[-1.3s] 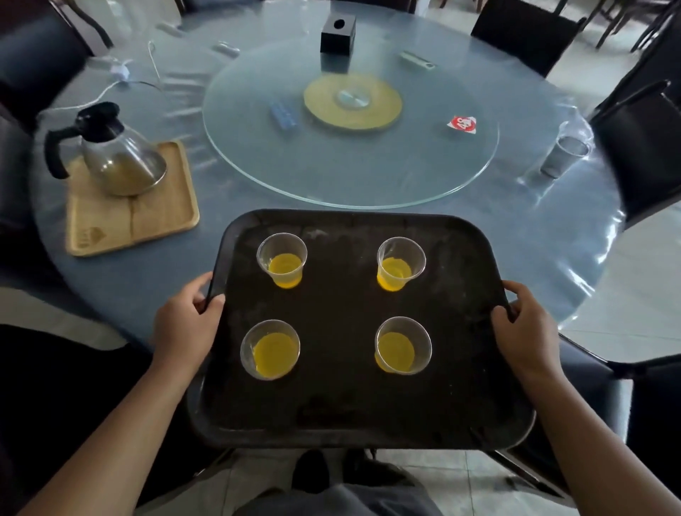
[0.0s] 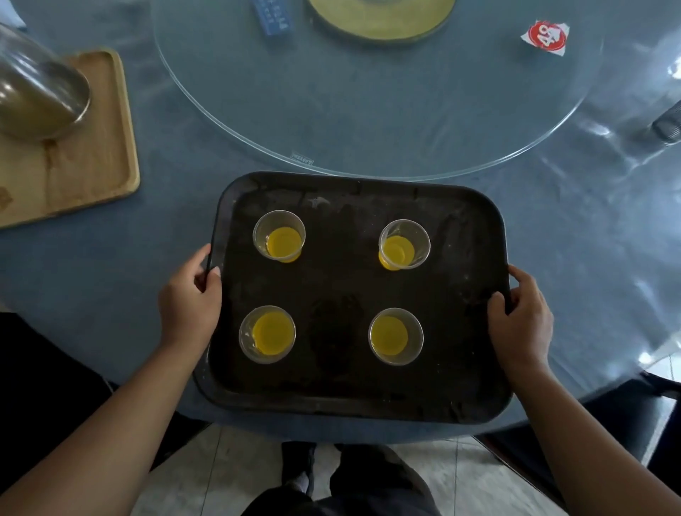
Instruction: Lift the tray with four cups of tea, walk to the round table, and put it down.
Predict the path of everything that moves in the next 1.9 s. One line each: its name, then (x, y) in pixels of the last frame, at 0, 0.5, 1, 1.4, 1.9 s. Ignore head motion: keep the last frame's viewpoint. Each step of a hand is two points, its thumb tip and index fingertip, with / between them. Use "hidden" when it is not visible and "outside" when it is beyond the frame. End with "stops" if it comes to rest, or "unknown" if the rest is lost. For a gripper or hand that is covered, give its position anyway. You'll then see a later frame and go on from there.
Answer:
left hand: (215, 269)/(205, 244) (216, 268)/(208, 246) (215, 271)/(207, 248) (215, 271)/(208, 248) (204, 290)/(205, 265)
right hand: (498, 294)/(509, 266) (492, 294)/(504, 267) (490, 295)/(504, 267) (493, 296)/(504, 266) (483, 328)/(494, 302)

